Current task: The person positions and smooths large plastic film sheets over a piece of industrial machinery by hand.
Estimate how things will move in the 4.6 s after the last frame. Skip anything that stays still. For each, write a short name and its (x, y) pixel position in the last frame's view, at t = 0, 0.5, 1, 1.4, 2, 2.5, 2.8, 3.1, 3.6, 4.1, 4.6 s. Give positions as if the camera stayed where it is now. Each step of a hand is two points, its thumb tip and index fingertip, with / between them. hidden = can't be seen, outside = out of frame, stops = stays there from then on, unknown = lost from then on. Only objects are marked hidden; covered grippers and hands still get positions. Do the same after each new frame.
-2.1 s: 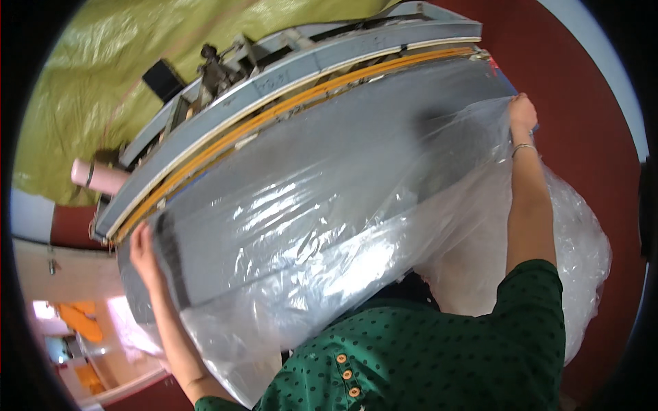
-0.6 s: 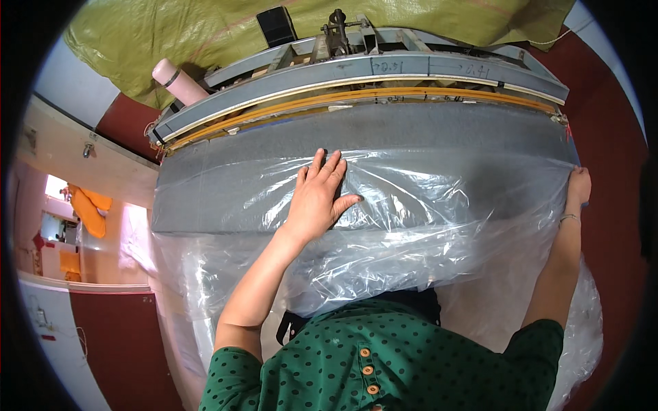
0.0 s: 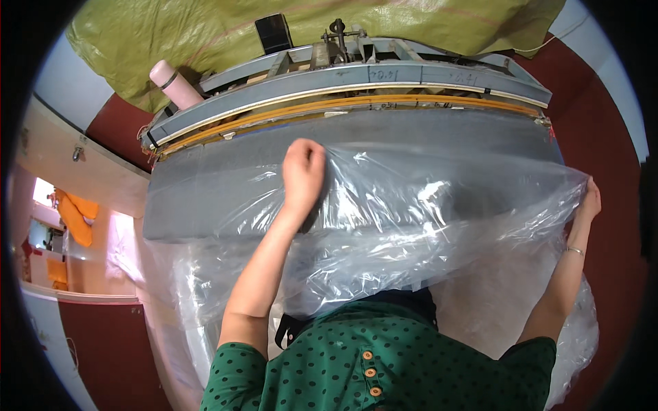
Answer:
large clear plastic film sheet: (396, 226) (374, 191) (368, 192) (385, 194) (344, 243) (305, 213) (309, 232) (366, 214) (421, 212) (380, 232) (337, 210)
left hand: (322, 152)/(317, 151) (221, 129)/(224, 135) (204, 135)/(210, 136) (263, 139)/(267, 144) (285, 169)/(282, 164) (217, 180)/(188, 162) (184, 192)/(165, 182) (201, 157)/(193, 155) (518, 214)/(510, 209) (300, 306)/(312, 300) (222, 219)/(223, 192)
right hand: (589, 178)/(588, 178) (497, 104)/(500, 109) (507, 109)/(509, 110) (554, 144)/(558, 147) (306, 166)/(299, 154) (443, 88)/(437, 86) (549, 152)/(550, 156) (553, 154)/(551, 151) (553, 151)/(549, 157) (553, 153)/(551, 152) (556, 152)/(556, 156)

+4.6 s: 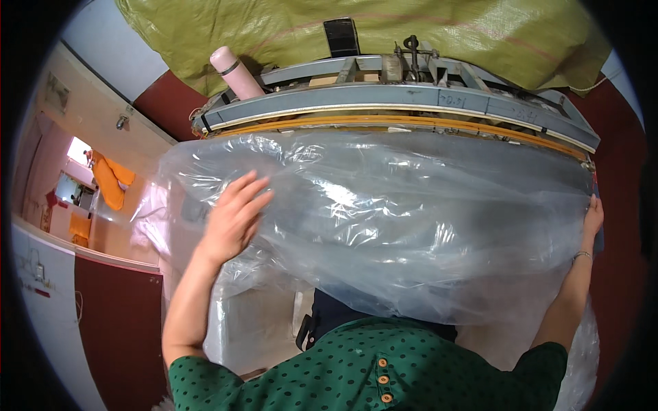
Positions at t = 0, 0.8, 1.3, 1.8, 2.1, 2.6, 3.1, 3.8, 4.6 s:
large clear plastic film sheet: (375, 221) (378, 232) (414, 215) (416, 208) (402, 210) (350, 222) (376, 240) (399, 255) (419, 242)
left hand: (265, 218)/(271, 190) (291, 163)/(288, 155) (246, 135)/(252, 140) (243, 129)/(243, 135) (238, 131)/(238, 132) (205, 181)/(199, 182) (297, 226)/(279, 191) (341, 233)/(324, 188) (310, 136)/(306, 137)
right hand: (593, 195)/(592, 199) (611, 212)/(607, 209) (592, 168)/(591, 174) (567, 149)/(569, 156) (577, 154)/(579, 156) (415, 156)/(420, 154) (569, 232)/(571, 240) (581, 281)/(582, 289) (601, 236)/(598, 238)

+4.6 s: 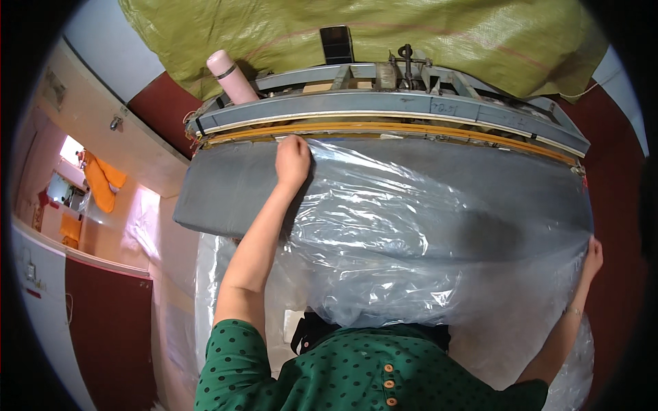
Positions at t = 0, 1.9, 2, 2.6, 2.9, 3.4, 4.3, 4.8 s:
large clear plastic film sheet: (411, 247) (384, 272) (384, 272) (337, 239) (348, 231) (314, 220) (220, 265) (239, 268)
left hand: (306, 143)/(302, 144) (350, 209)/(328, 202) (348, 211)/(329, 203) (140, 199)/(136, 199) (219, 183)/(205, 172) (175, 174)/(173, 166) (179, 266)/(172, 264) (226, 300)/(221, 278)
right hand: (592, 238)/(590, 241) (387, 173)/(385, 143) (372, 173)/(370, 157) (576, 191)/(576, 191) (584, 205)/(585, 207) (595, 200)/(599, 202) (258, 228)/(238, 197) (297, 186)/(290, 178)

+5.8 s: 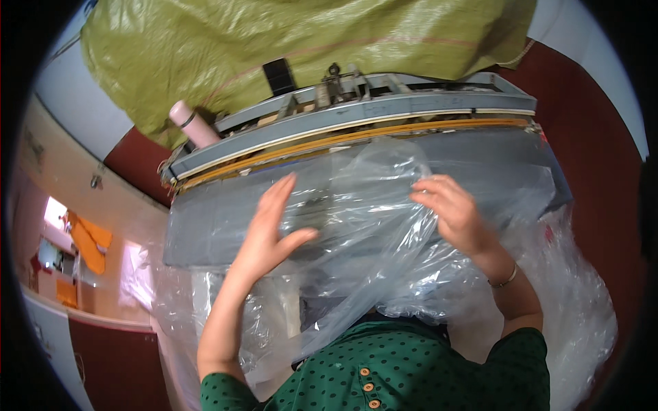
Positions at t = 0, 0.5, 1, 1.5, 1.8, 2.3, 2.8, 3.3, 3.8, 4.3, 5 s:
large clear plastic film sheet: (370, 241) (441, 236) (435, 232) (436, 228) (452, 235) (351, 246) (347, 245) (363, 230) (371, 218) (350, 221) (338, 251)
left hand: (311, 232)/(297, 189) (431, 179)/(440, 153) (384, 197)/(377, 199) (294, 231)/(294, 232) (190, 253)/(191, 247) (191, 242)/(183, 233) (264, 204)/(260, 188) (226, 177)/(228, 178) (212, 175)/(213, 180) (207, 181)/(206, 181) (245, 254)/(229, 230)
right hand: (440, 205)/(421, 196) (491, 194)/(492, 167) (499, 165)/(500, 168) (545, 170)/(549, 173) (539, 158)/(544, 162) (548, 162)/(553, 163) (567, 160)/(565, 163) (567, 140)/(566, 140) (504, 118)/(507, 124) (509, 112)/(512, 113) (516, 156)/(520, 158)

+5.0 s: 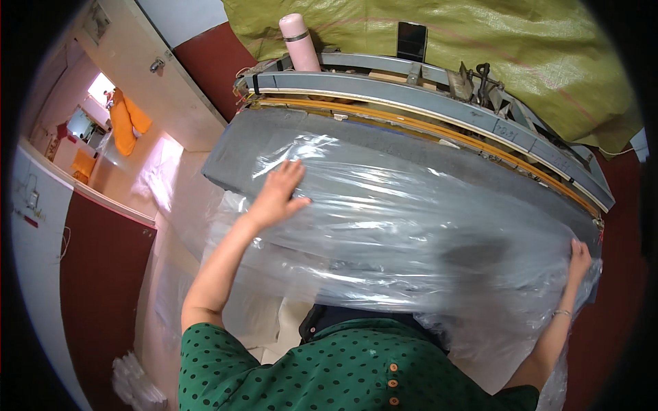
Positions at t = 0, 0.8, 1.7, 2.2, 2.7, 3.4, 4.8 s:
large clear plastic film sheet: (401, 241) (421, 253) (421, 249) (424, 246) (426, 225) (449, 230) (446, 251)
left hand: (305, 200)/(299, 169) (324, 159)/(339, 153) (331, 197)/(325, 171) (308, 135)/(305, 137) (286, 102)/(286, 109) (290, 107)/(290, 108) (462, 167)/(460, 139)
right hand: (576, 241)/(577, 244) (583, 260)/(582, 264) (584, 262)/(583, 267) (591, 254)/(589, 253) (578, 200)/(577, 205) (596, 220)/(602, 219) (499, 165)/(486, 132)

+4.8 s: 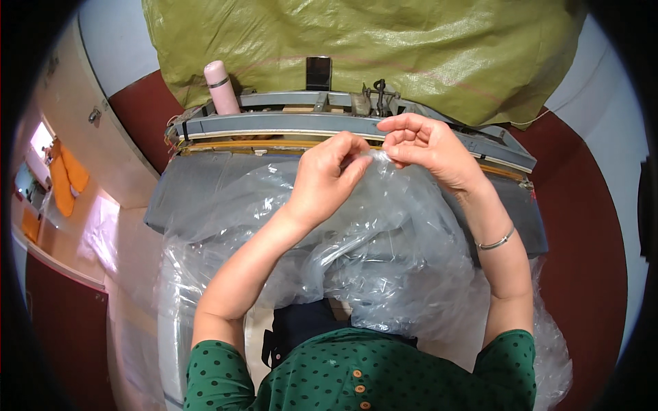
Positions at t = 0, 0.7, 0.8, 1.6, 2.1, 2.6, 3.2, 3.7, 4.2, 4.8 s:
large clear plastic film sheet: (370, 236) (354, 245) (354, 243) (315, 243) (380, 249) (414, 261) (378, 265) (330, 293) (323, 275) (336, 255)
left hand: (367, 166)/(360, 144) (343, 179)/(335, 182) (311, 233)/(306, 235) (184, 179)/(170, 166) (199, 150)/(192, 151) (481, 301)/(484, 284) (406, 260)/(427, 246) (73, 221)/(86, 210) (233, 215)/(220, 178) (287, 193)/(281, 174)
right hand: (394, 154)/(381, 132) (373, 162)/(366, 153) (427, 153)/(421, 145) (545, 222)/(546, 225) (530, 215)/(533, 224) (530, 214)/(531, 220) (532, 217)/(534, 221) (528, 212)/(530, 214) (536, 219)/(538, 223) (534, 217)/(535, 222)

